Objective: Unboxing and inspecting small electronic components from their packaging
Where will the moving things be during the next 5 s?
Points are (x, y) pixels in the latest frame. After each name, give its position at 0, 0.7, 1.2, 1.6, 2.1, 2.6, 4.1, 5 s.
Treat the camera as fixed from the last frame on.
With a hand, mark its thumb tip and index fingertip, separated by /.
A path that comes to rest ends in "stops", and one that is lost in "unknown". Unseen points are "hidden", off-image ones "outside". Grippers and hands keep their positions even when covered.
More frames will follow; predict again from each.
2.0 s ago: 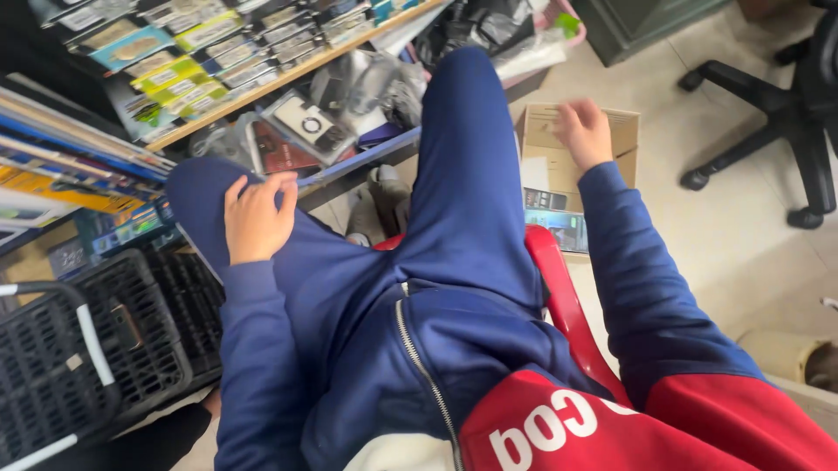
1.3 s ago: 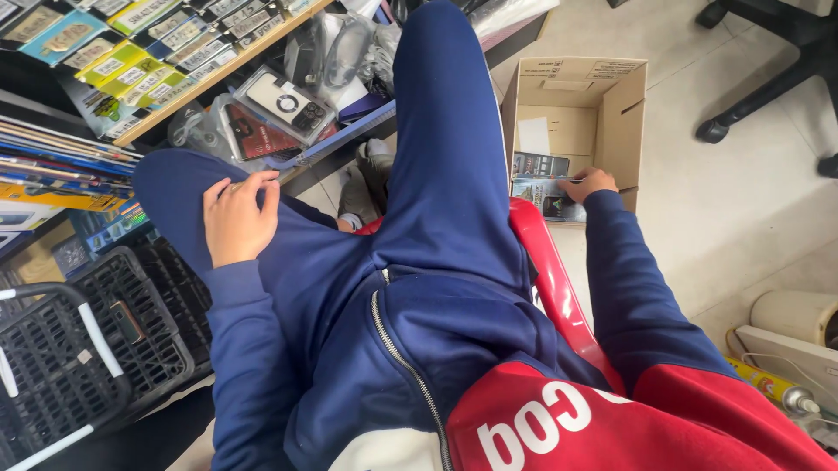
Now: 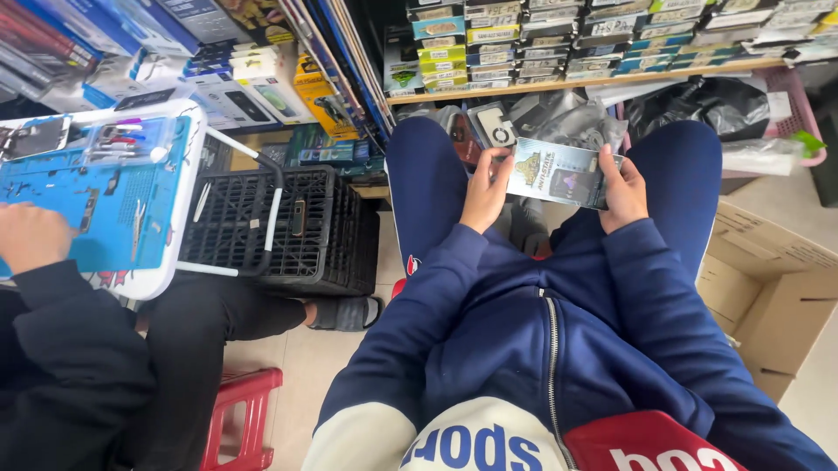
screen protector retail box: (558, 174) (565, 170) (570, 173) (565, 173) (566, 172) (567, 174) (552, 152) (571, 164)
left hand: (513, 160)/(512, 150) (513, 165)/(509, 158) (516, 168)/(515, 163) (510, 169)/(511, 163) (514, 161)/(517, 154) (515, 165)/(517, 157) (529, 169)/(509, 181) (532, 177)/(539, 195)
right hand: (602, 144)/(597, 159) (613, 143)/(613, 148) (617, 143)/(616, 147) (611, 144)/(611, 149) (614, 143)/(609, 152) (613, 143)/(609, 152) (559, 175)/(574, 135) (538, 200)/(554, 157)

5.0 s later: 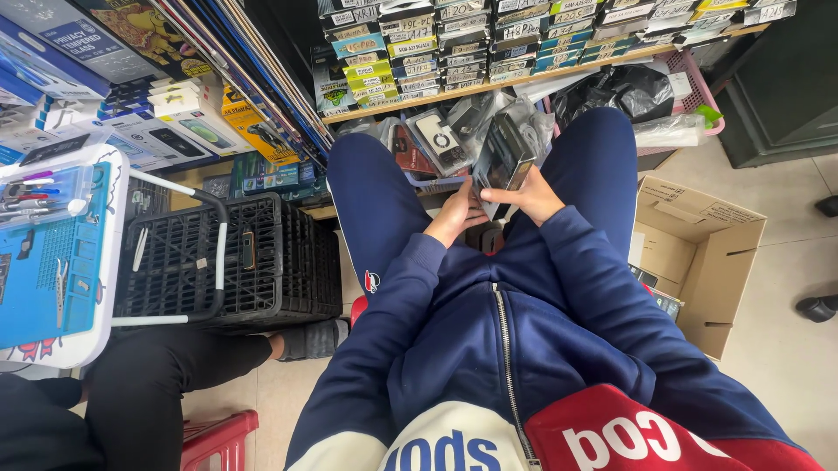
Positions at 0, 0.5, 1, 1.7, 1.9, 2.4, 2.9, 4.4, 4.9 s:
screen protector retail box: (503, 160) (525, 148) (496, 157) (529, 147) (527, 146) (529, 148) (529, 150) (631, 117) (688, 226)
white protective sleeve: hidden hidden hidden hidden hidden hidden hidden (474, 155) (480, 175)
left hand: (471, 176)/(482, 192) (479, 182)/(488, 189) (481, 176)/(494, 191) (484, 181)/(496, 192) (483, 179)/(494, 190) (484, 175)/(489, 188) (478, 178)/(484, 185) (441, 163)/(438, 159) (452, 162)/(435, 151)
right hand: (481, 197)/(489, 154) (507, 158)/(519, 138) (471, 194)/(494, 136) (504, 160)/(524, 135) (501, 160)/(525, 132) (508, 152)/(527, 133) (519, 147)/(534, 133) (657, 103)/(620, 89) (688, 213)/(686, 221)

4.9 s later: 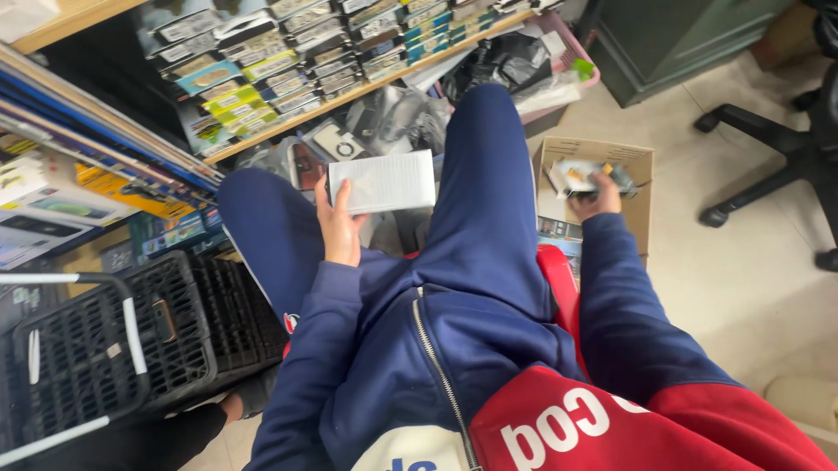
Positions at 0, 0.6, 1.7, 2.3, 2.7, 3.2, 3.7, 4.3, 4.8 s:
screen protector retail box: (591, 177) (553, 228) (584, 267) (584, 267) (584, 267) (584, 267) hidden hidden hidden
white protective sleeve: (381, 183) (400, 198) (405, 199) (374, 207) (382, 205) (403, 178) (398, 194) stops
white protective sleeve: hidden hidden hidden hidden hidden (362, 202) (386, 249) (387, 255) (390, 247)
left hand: (348, 179)/(329, 170) (368, 182)/(353, 160) (370, 177)/(359, 157) (354, 182)/(335, 171) (366, 175)/(376, 178) (356, 187)/(337, 176) (388, 193)/(393, 196) (394, 200)/(396, 208) (386, 192)/(387, 205)
right hand: (588, 164)/(590, 172) (563, 223)/(564, 232) (474, 100)/(443, 123) (375, 171)/(380, 165) (383, 183)/(391, 176) (410, 160)/(415, 120) (416, 140)/(420, 140) (430, 131)/(426, 131) (427, 133)/(434, 150)

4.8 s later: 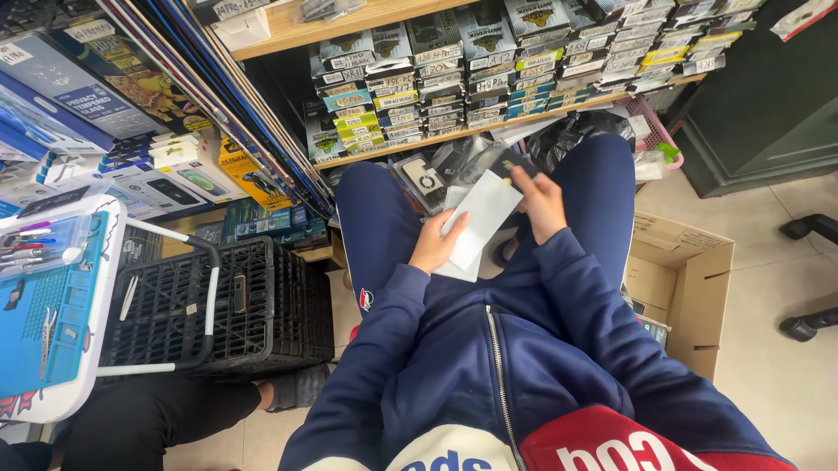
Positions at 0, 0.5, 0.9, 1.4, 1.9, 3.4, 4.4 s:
white protective sleeve: (481, 218) (481, 216) (479, 217) (481, 217) (482, 218) (467, 226) (463, 226)
black screen protector with gold logo: (512, 167) (512, 164) (512, 163) (521, 163) (534, 163) (489, 181) (482, 179)
left hand: (468, 214)/(465, 227) (470, 214)/(464, 230) (468, 213)/(462, 228) (470, 215)/(465, 226) (470, 215)/(468, 222) (456, 206)/(458, 205) (454, 205)/(455, 202)
right hand: (515, 171)/(518, 188) (513, 163)/(515, 180) (514, 167)/(513, 175) (526, 155)/(524, 172) (549, 158)/(545, 170) (485, 186)/(477, 161) (496, 179)/(505, 152)

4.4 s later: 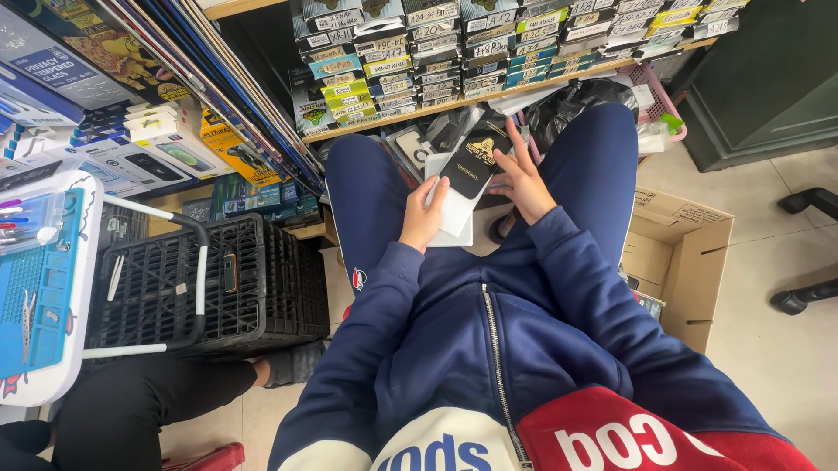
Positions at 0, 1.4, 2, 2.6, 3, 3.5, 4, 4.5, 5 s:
black screen protector with gold logo: (479, 153) (462, 141) (467, 141) (483, 153) (481, 159) (486, 160) (485, 162) (484, 157) (487, 155)
right hand: (494, 153)/(505, 124) (462, 190)/(451, 188) (462, 193)/(448, 183) (459, 186)/(450, 171) (488, 155)/(505, 119) (498, 149)/(509, 118) (480, 159)/(479, 136) (464, 175)/(455, 155) (463, 194)/(449, 171)

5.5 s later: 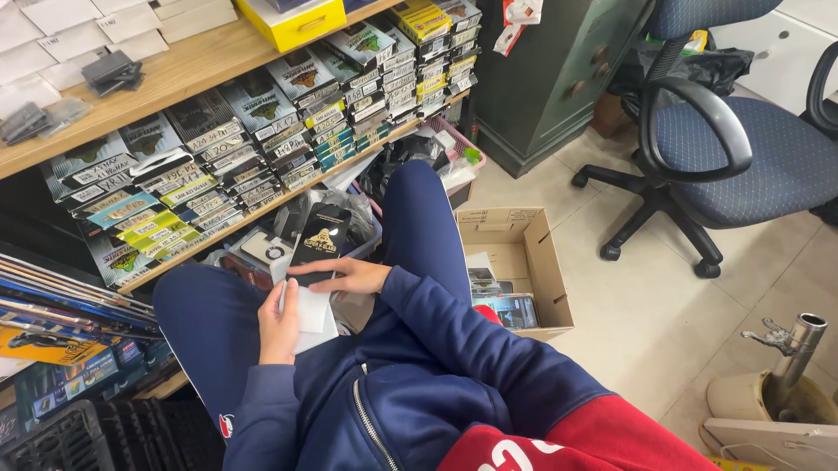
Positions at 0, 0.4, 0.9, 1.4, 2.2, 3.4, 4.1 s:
white protective sleeve: (309, 306) (320, 306) (321, 296) (316, 296) (303, 297) (313, 282) (289, 266)
white protective sleeve: (319, 335) (328, 334) (326, 328) (323, 326) (319, 321) (300, 333) (301, 301)
black screen protector with gold logo: (321, 242) (326, 248) (323, 244) (316, 239) (300, 234) (324, 240) (333, 237)
right hand: (306, 288)/(286, 268) (324, 247)/(322, 215) (327, 235)/(328, 204) (308, 264)/(297, 263) (311, 267)/(302, 271) (337, 217)/(342, 209) (352, 226)/(354, 216)

